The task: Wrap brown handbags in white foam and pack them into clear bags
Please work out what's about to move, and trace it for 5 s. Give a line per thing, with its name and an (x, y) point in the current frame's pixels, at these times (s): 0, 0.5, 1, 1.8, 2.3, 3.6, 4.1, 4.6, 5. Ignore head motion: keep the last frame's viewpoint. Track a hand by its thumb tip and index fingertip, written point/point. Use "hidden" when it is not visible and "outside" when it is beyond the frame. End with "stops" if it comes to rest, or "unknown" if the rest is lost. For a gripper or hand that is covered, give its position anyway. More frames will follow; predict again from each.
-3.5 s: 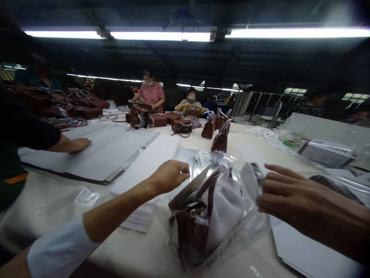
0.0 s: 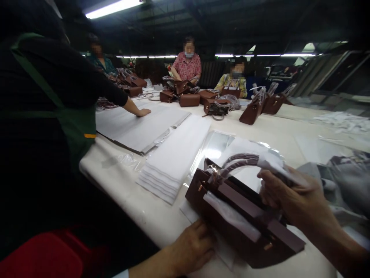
brown handbag with gold fittings: (243, 212) (214, 193) (214, 193) (214, 193) (225, 207) (221, 204) (221, 203) (219, 198) (227, 212)
white foam sheet: (243, 156) (243, 156) (248, 150) (249, 120) (244, 178) (228, 222) (222, 219) (232, 182) (237, 231)
right hand: (259, 179)/(264, 184) (302, 148)/(282, 150) (264, 134)/(262, 130) (273, 117)/(256, 114) (265, 175)/(257, 178) (255, 200)/(269, 196) (257, 199)/(261, 190) (264, 189)/(269, 182) (256, 187)/(257, 196)

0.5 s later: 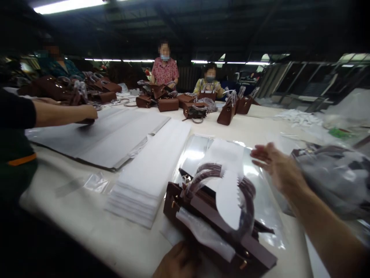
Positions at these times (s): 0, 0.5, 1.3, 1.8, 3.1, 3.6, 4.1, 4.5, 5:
brown handbag with gold fittings: (215, 228) (215, 228) (215, 228) (215, 222) (209, 218) (210, 218) (209, 216) (220, 225) (215, 218)
white foam sheet: (224, 158) (225, 153) (218, 127) (222, 188) (204, 250) (205, 235) (212, 190) (220, 245) (222, 230)
right hand: (270, 148)/(254, 151) (237, 136)/(236, 131) (237, 125)/(223, 121) (240, 183)/(233, 187) (234, 211)/(247, 204) (236, 209)/(239, 197) (241, 196)/(245, 187) (236, 191)/(238, 199) unknown

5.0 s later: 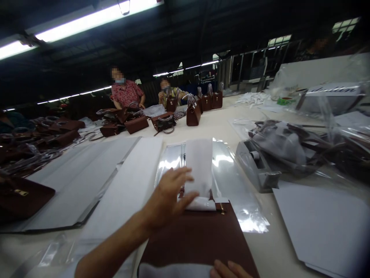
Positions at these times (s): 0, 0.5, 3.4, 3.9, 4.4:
white foam sheet: (199, 250) (197, 232) (196, 227) stops
piece of clear tape: hidden hidden (273, 173) (273, 202) outside
left hand: (198, 193)/(194, 180) (229, 245)/(224, 242) unknown

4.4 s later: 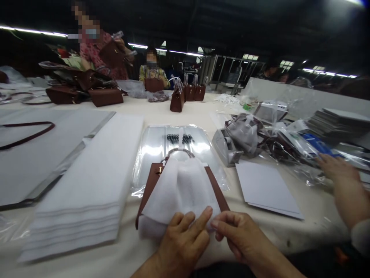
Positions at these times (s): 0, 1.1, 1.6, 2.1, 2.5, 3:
white foam sheet: (179, 195) (179, 195) (179, 195) (178, 202) (191, 193) (195, 191)
right hand: (211, 217)/(215, 228) (307, 127)/(292, 137) (301, 161)/(319, 149) (196, 209)/(192, 184) (177, 191)/(170, 172) (167, 209)/(156, 196)

